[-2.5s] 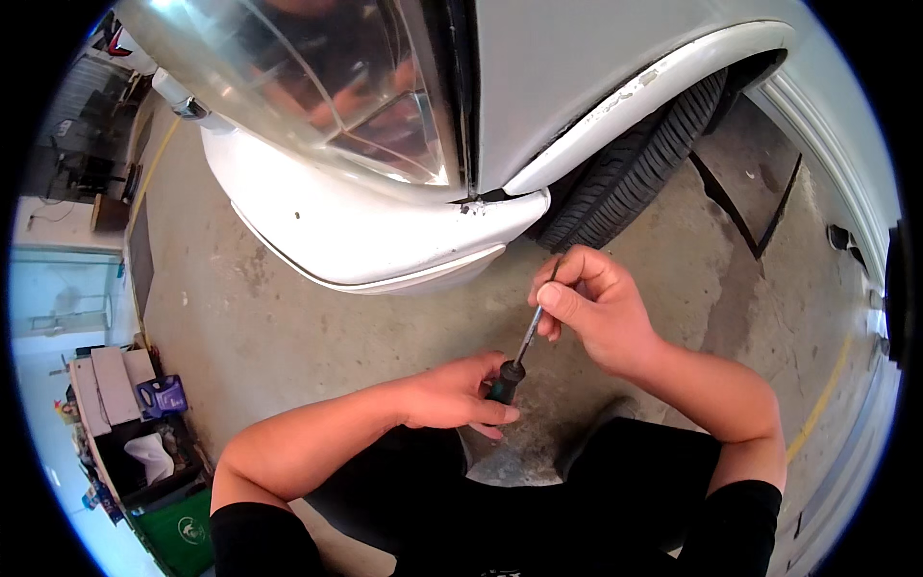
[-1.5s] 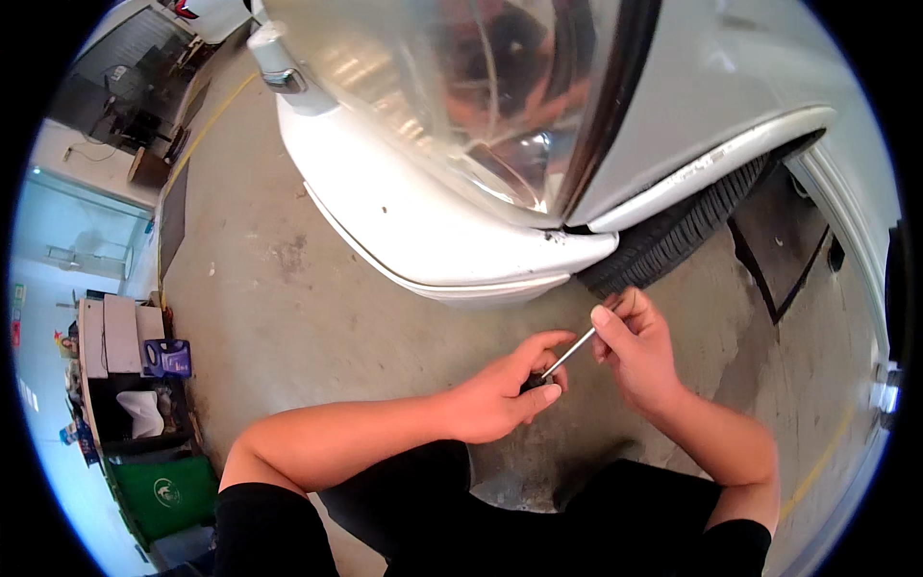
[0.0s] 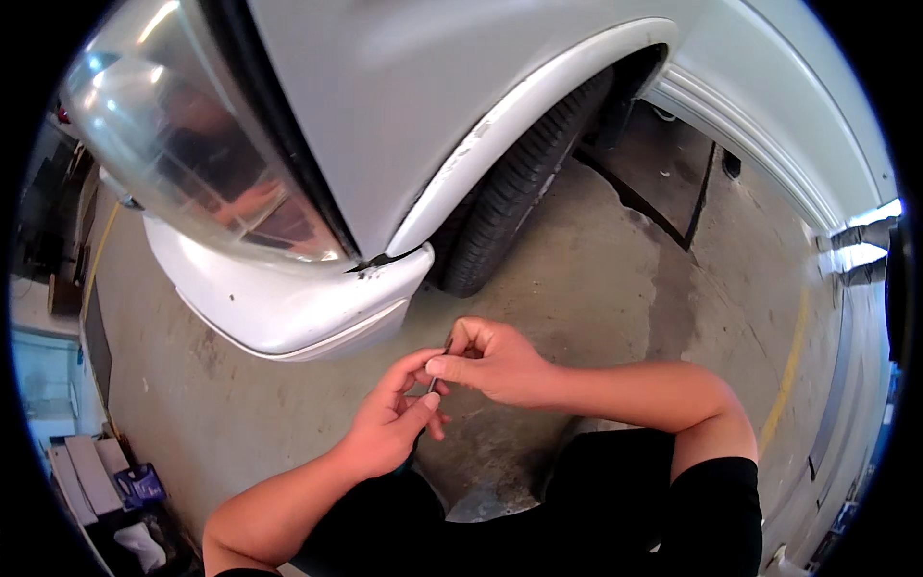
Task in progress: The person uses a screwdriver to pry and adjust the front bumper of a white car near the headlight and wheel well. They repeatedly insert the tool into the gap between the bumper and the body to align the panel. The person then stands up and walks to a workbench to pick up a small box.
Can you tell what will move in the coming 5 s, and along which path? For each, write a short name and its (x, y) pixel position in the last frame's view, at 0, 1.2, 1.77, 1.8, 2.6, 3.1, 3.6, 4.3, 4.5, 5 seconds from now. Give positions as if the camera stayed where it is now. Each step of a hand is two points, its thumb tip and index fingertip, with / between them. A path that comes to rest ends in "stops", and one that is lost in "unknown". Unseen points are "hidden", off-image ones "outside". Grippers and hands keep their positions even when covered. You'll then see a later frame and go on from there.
green-handled screwdriver: (431, 389) (438, 411) (489, 396) (489, 395) (474, 381) (483, 352) (490, 323) (476, 318) (484, 317) (501, 317)
white car front bumper: (281, 310) (281, 310) (281, 310) (281, 310) (281, 310) (281, 310) (341, 313) (341, 320) (354, 333) (347, 346)
left hand: (435, 402)/(439, 353) (411, 381)/(403, 371) (472, 389)/(476, 375) (473, 388)/(479, 374) (460, 399)/(463, 369) (362, 367)/(356, 362) (315, 304)/(354, 291) (335, 297)/(368, 290) (348, 298)/(378, 289) (335, 308)/(365, 302)
right hand: (434, 364)/(453, 365) (444, 443)/(448, 420) (478, 410)/(469, 381) (478, 407)/(468, 378) (474, 402)/(466, 373) (480, 373)/(476, 351) (490, 337)/(486, 319) (494, 325)/(497, 301) (496, 324)/(498, 302) (512, 324)/(511, 301)

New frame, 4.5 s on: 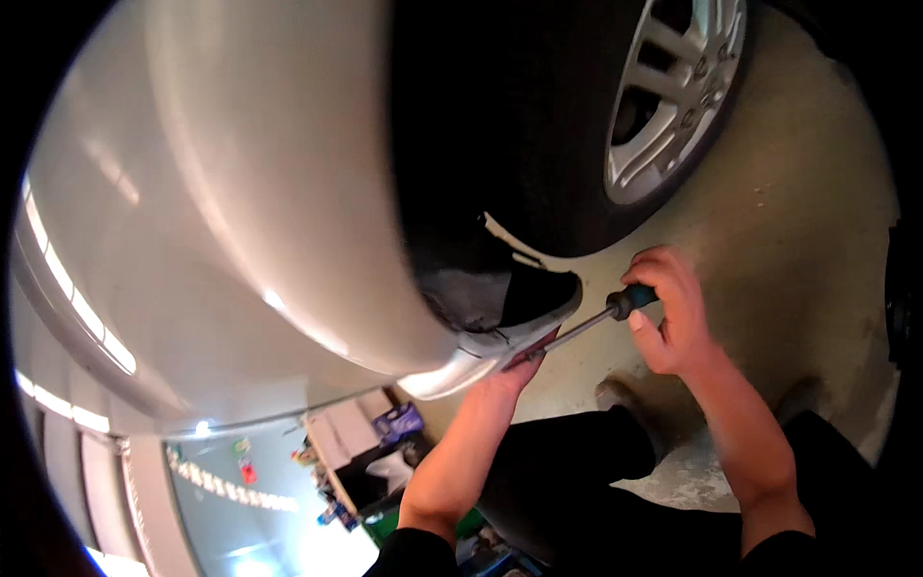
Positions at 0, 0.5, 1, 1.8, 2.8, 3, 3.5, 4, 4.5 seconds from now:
green-handled screwdriver: (613, 307) (638, 301) (621, 276) (616, 283) (618, 281) (615, 284) (612, 285) (612, 279) (632, 284)
left hand: (496, 293)/(527, 270) (485, 308)/(521, 285) (466, 303)/(501, 277) (464, 319)/(487, 300) (455, 396)/(444, 338) (452, 393)/(444, 338) (460, 396)/(443, 344) (574, 430)/(564, 423) (410, 364)/(371, 402)
right hand: (630, 316)/(634, 279) (651, 311)/(652, 272) (652, 281)/(649, 247) (644, 284)/(640, 246) (651, 283)/(646, 248) (646, 285)/(643, 252) (638, 287)/(637, 253) (642, 283)/(638, 244) (663, 291)/(659, 250)

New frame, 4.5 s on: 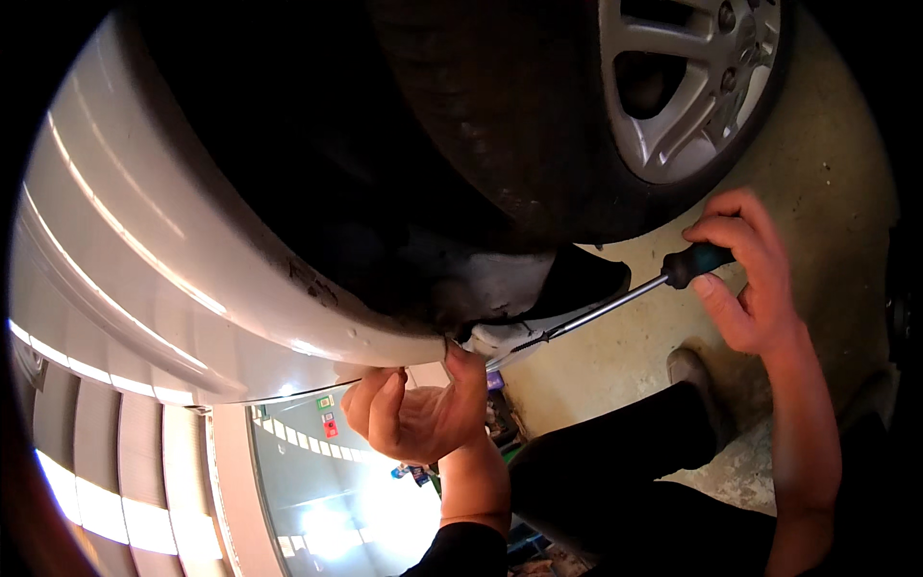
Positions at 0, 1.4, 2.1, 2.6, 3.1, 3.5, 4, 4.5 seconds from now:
green-handled screwdriver: (669, 274) (665, 270) (680, 267) (689, 250) (688, 265) (693, 257) (704, 256) (709, 252)
white car front bumper: (505, 338) (505, 338) (505, 338) (536, 287) (516, 294) (502, 303) stops
left hand: (441, 342)/(391, 378) (437, 360)/(417, 367) (483, 376)/(487, 383) (544, 296)/(587, 288) (537, 287)/(585, 267) (607, 349)/(640, 317) (463, 406)/(472, 299) (466, 393)/(465, 308)
right hand: (701, 286)/(702, 236) (691, 277)/(693, 234) (688, 276)/(694, 233) (687, 268)/(691, 225) (685, 283)/(689, 234) (689, 280)/(689, 229) (695, 284)/(701, 227) (702, 278)/(707, 225)

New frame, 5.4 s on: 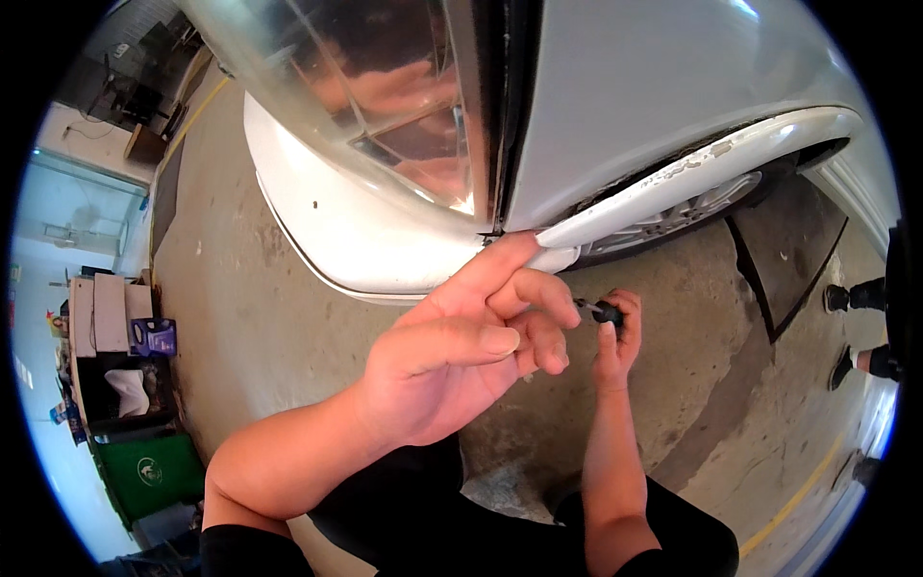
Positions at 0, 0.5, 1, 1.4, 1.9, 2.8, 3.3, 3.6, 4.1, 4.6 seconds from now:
green-handled screwdriver: (603, 312) (552, 358) (555, 358) (542, 355) (540, 348) (518, 291) (517, 287) (521, 288) (521, 291) (514, 291)
white car front bumper: (378, 245) (378, 245) (378, 245) (378, 245) (378, 245) (382, 292) (381, 291) (384, 291) (396, 293) (403, 288)
left hand: (491, 341)/(543, 236) (498, 339)/(540, 222) (527, 357)/(550, 277) (527, 400)/(534, 350) (492, 371)/(484, 373) (488, 317)/(502, 313) (476, 311)/(498, 317) (477, 310)/(498, 318) stops
right hand: (601, 324)/(605, 303) (559, 367)/(568, 352) (565, 365)/(566, 351) (557, 366)/(559, 347) (563, 357)/(562, 337) (542, 300)/(532, 282) (539, 297)/(529, 281) (545, 299)/(533, 283) (546, 295)/(531, 281) (542, 275)/(533, 300)

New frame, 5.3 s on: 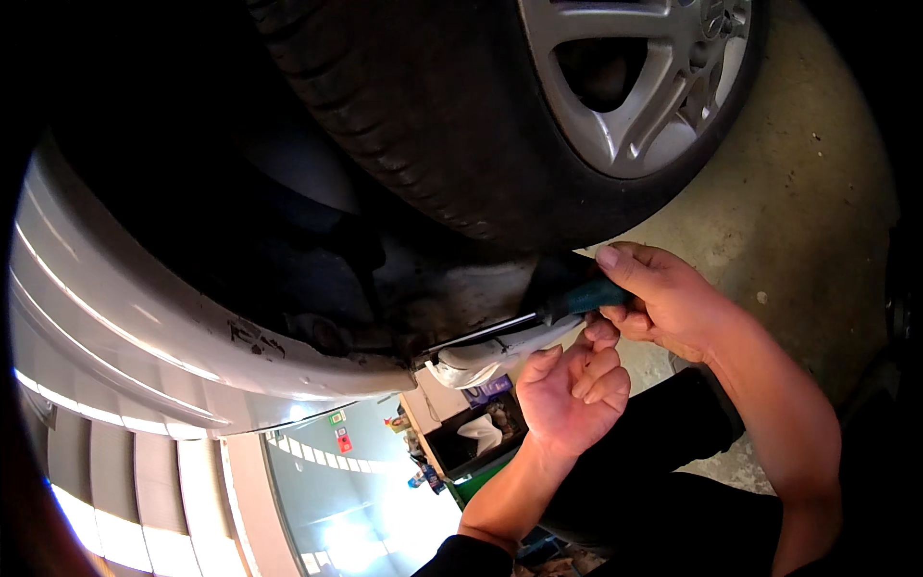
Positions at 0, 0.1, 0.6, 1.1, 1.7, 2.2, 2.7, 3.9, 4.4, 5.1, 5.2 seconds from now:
green-handled screwdriver: (551, 310) (551, 308) (554, 306) (559, 305) (559, 312) (558, 301) (562, 297) (580, 316) (585, 311) stops
left hand: (556, 343)/(594, 318) (564, 346)/(597, 317) (624, 343)/(597, 303) (604, 293)/(593, 269) (597, 294)/(594, 267) (592, 286)/(591, 259) (595, 282)/(588, 258) (612, 294)/(605, 273) (620, 294)/(610, 273) (607, 301)/(592, 273) (605, 305)/(594, 276)
right hand: (605, 249)/(605, 282) (610, 256)/(604, 271) (618, 254)/(613, 261) (631, 223)/(626, 270) (619, 250)/(616, 275) (624, 274)/(625, 285) (637, 265)/(630, 247) (651, 250)/(648, 271) (662, 257)/(650, 256) (665, 262)/(637, 230) (666, 263)/(637, 228)

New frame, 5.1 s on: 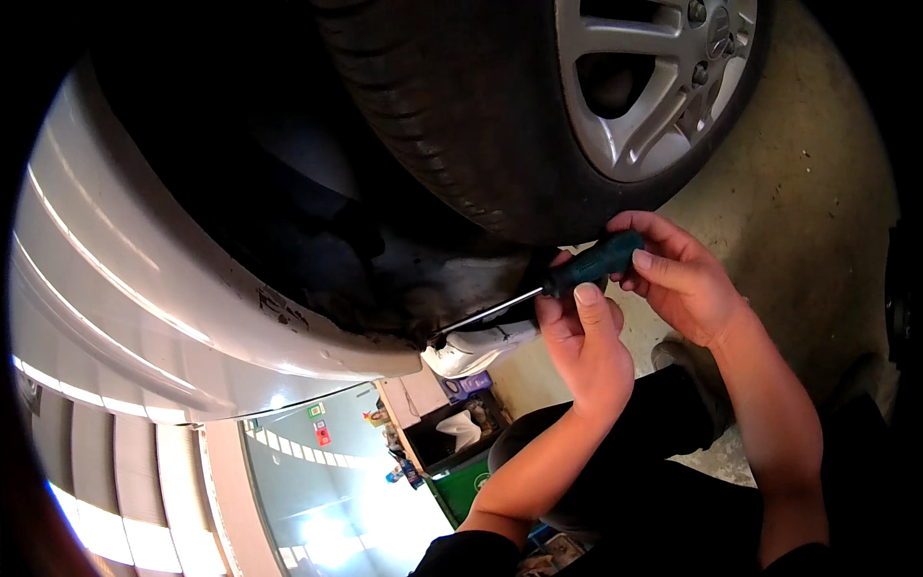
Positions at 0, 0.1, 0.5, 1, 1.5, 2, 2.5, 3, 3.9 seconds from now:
green-handled screwdriver: (555, 284) (555, 285) (560, 307) (547, 316) (522, 313) (490, 283) (470, 273) (465, 277) (526, 320)
white car front bumper: (470, 351) (470, 351) (469, 352) (471, 341) (458, 346) (456, 352) stops
left hand: (580, 285)/(567, 254) (577, 289)/(568, 258) (577, 312)/(601, 301) (568, 313)/(586, 294) (568, 300)/(582, 294) (563, 301)/(574, 299) (551, 307)/(568, 312) (555, 307)/(571, 313) (556, 299)/(578, 290)
right hand: (639, 257)/(616, 222) (640, 259)/(617, 220) (619, 273)/(599, 259) (592, 335)/(569, 293) (495, 346)/(461, 308) (437, 338)/(438, 324) (442, 325)/(440, 321) (426, 323)/(433, 318) (455, 383)/(450, 318)

